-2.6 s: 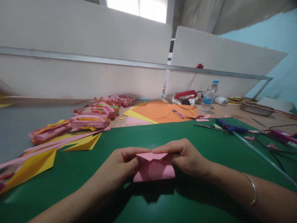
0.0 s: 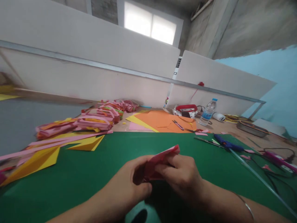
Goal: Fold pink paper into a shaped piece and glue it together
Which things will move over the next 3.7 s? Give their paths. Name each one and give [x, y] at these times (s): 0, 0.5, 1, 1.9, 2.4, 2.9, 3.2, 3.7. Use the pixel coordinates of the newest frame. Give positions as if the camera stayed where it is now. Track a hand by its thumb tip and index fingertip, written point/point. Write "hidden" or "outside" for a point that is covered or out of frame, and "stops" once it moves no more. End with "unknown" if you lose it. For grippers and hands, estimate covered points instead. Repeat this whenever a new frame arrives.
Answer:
folded pink paper piece: [159, 162] [160, 156] [160, 152] [159, 153] [161, 153] [161, 157] [160, 159] [167, 168]
left hand: [155, 194]/[169, 160] [155, 166]/[162, 169] [149, 153]/[162, 167] [162, 178]/[165, 157] [159, 170]/[157, 151] [156, 173]/[156, 151] [155, 171]/[163, 155] [155, 178]/[164, 160]
right hand: [159, 170]/[155, 172] [159, 172]/[149, 166] [158, 173]/[147, 165] [157, 172]/[148, 164] [157, 172]/[150, 169] [157, 171]/[150, 168] [160, 171]/[149, 169] [159, 177]/[158, 181]

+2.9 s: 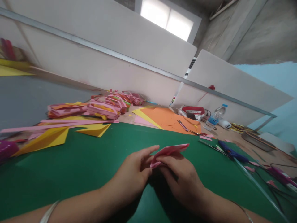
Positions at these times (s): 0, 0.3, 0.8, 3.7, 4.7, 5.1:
folded pink paper piece: [167, 154] [167, 155] [174, 165] [163, 157] [162, 160] [166, 160]
blue hot glue gun: [230, 151] [230, 151] [230, 151] [218, 175] [188, 162] [194, 166]
left hand: [162, 169]/[162, 147] [161, 166]/[170, 152] [160, 173]/[170, 157] [158, 158]/[148, 141] [155, 160]/[154, 138] [155, 161]/[158, 142]
right hand: [163, 167]/[156, 163] [166, 167]/[156, 163] [166, 173]/[164, 177] [226, 196]/[218, 179] [200, 183]/[189, 171] [203, 195]/[205, 177]

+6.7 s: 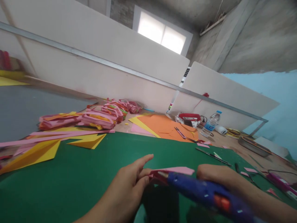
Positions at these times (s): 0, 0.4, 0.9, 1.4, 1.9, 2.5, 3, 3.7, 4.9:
folded pink paper piece: [164, 173] [161, 170] [164, 170] [152, 172] hidden hidden hidden [170, 166] [165, 160]
blue hot glue gun: [209, 195] [185, 167] [204, 156] stops
left hand: [154, 174]/[155, 157] [159, 174]/[160, 173] [156, 171]/[157, 167] [152, 176]/[160, 163] [157, 179]/[162, 169] [157, 182]/[163, 167] [156, 180]/[162, 156] [150, 169]/[151, 149] [151, 163]/[153, 170]
right hand: [203, 201]/[213, 200] [171, 174]/[177, 164] [211, 158]/[205, 146] [151, 171]/[146, 154] [149, 168]/[139, 154] [153, 178]/[133, 167] [152, 180]/[130, 165] [155, 185]/[146, 180] [171, 169]/[168, 169]

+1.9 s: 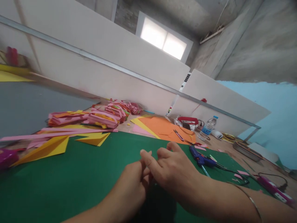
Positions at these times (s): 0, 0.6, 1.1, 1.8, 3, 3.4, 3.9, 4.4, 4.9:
folded pink paper piece: hidden hidden hidden [171, 164] [167, 158] [157, 165] [156, 159] [158, 167] [157, 166]
left hand: [160, 174]/[164, 166] [160, 177]/[164, 164] [159, 175]/[164, 155] [153, 165]/[154, 148] [155, 159]/[157, 166] [164, 166]/[162, 171] [155, 170]/[156, 173] [155, 166]/[155, 167] [157, 183]/[160, 177]
right hand: [153, 164]/[144, 151] [156, 173]/[139, 163] [155, 174]/[137, 160] [158, 180]/[149, 176] [172, 166]/[169, 167] [168, 177]/[168, 184] [177, 173]/[167, 172] [173, 175]/[176, 173] [168, 181]/[169, 175]

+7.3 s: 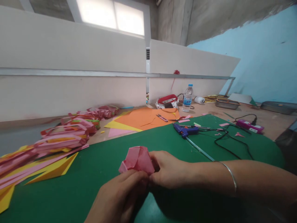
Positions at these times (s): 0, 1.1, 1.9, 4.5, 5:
folded pink paper piece: [137, 162] [137, 164] [134, 169] hidden [133, 164]
blue hot glue gun: [184, 130] [182, 131] [180, 172] [190, 159] [198, 141]
left hand: [145, 188]/[150, 187] [142, 182]/[138, 194] [140, 187]/[140, 196] unknown
right hand: [149, 186]/[141, 175] [189, 132]/[181, 130] [191, 186]/[189, 194] [196, 158]/[191, 165] [184, 138]/[178, 134]

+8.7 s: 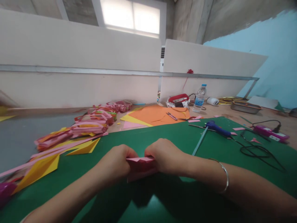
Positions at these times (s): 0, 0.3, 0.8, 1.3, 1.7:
folded pink paper piece: [141, 168] [143, 168] [140, 161] [138, 159] [140, 158]
left hand: [139, 167]/[134, 175] [136, 167]/[138, 171] [137, 161]/[128, 167] [133, 161]/[129, 167] [135, 162]/[135, 164]
right hand: [154, 164]/[151, 165] [154, 164]/[149, 162] [149, 159]/[150, 158] [151, 153]/[146, 155] [152, 157]/[154, 158]

